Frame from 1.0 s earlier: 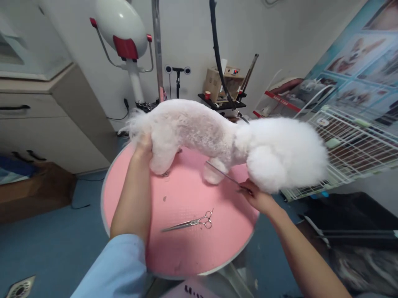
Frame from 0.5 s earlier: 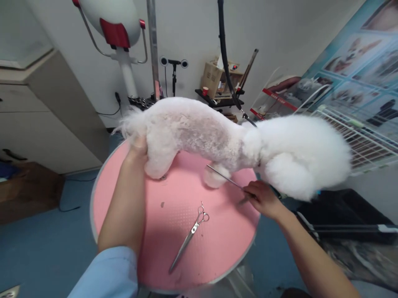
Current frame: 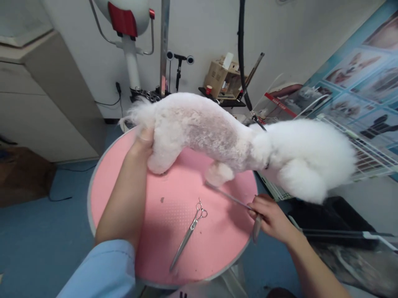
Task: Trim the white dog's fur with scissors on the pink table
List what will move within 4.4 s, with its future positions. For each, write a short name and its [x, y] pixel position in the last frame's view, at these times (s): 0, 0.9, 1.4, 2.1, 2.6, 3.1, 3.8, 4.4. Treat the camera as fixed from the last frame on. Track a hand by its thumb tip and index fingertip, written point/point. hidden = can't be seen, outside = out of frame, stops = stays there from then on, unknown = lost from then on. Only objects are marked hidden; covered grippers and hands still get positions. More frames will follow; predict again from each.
purple metal grooming comb: [230, 197] [239, 189] [231, 188] [219, 211] [219, 199] [228, 192] [204, 210] [211, 213]
curved silver grooming scissors: [257, 222] hidden hidden [248, 244] [223, 236] [225, 228] [225, 235] [238, 200]
right hand: [248, 207]/[247, 214] [250, 207]/[248, 210] [243, 204]/[247, 214] [239, 218]/[237, 222] [217, 216]/[214, 218] [220, 218]/[219, 216] [218, 224]/[222, 237] [257, 222]/[230, 216]

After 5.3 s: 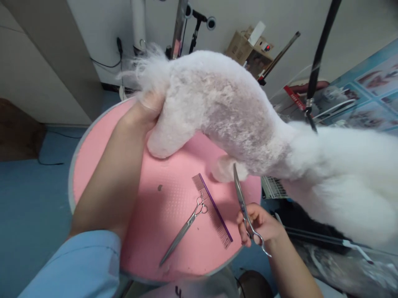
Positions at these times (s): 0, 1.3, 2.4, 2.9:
curved silver grooming scissors: [246, 213] [235, 206] [226, 199] [220, 205]
left hand: [182, 83]/[191, 78] [180, 80]/[191, 80] [177, 80]/[189, 81] [175, 78]/[190, 78]
right hand: [258, 243]/[236, 224] [245, 231]/[225, 216] [239, 218]/[218, 208] [225, 225]/[213, 211]

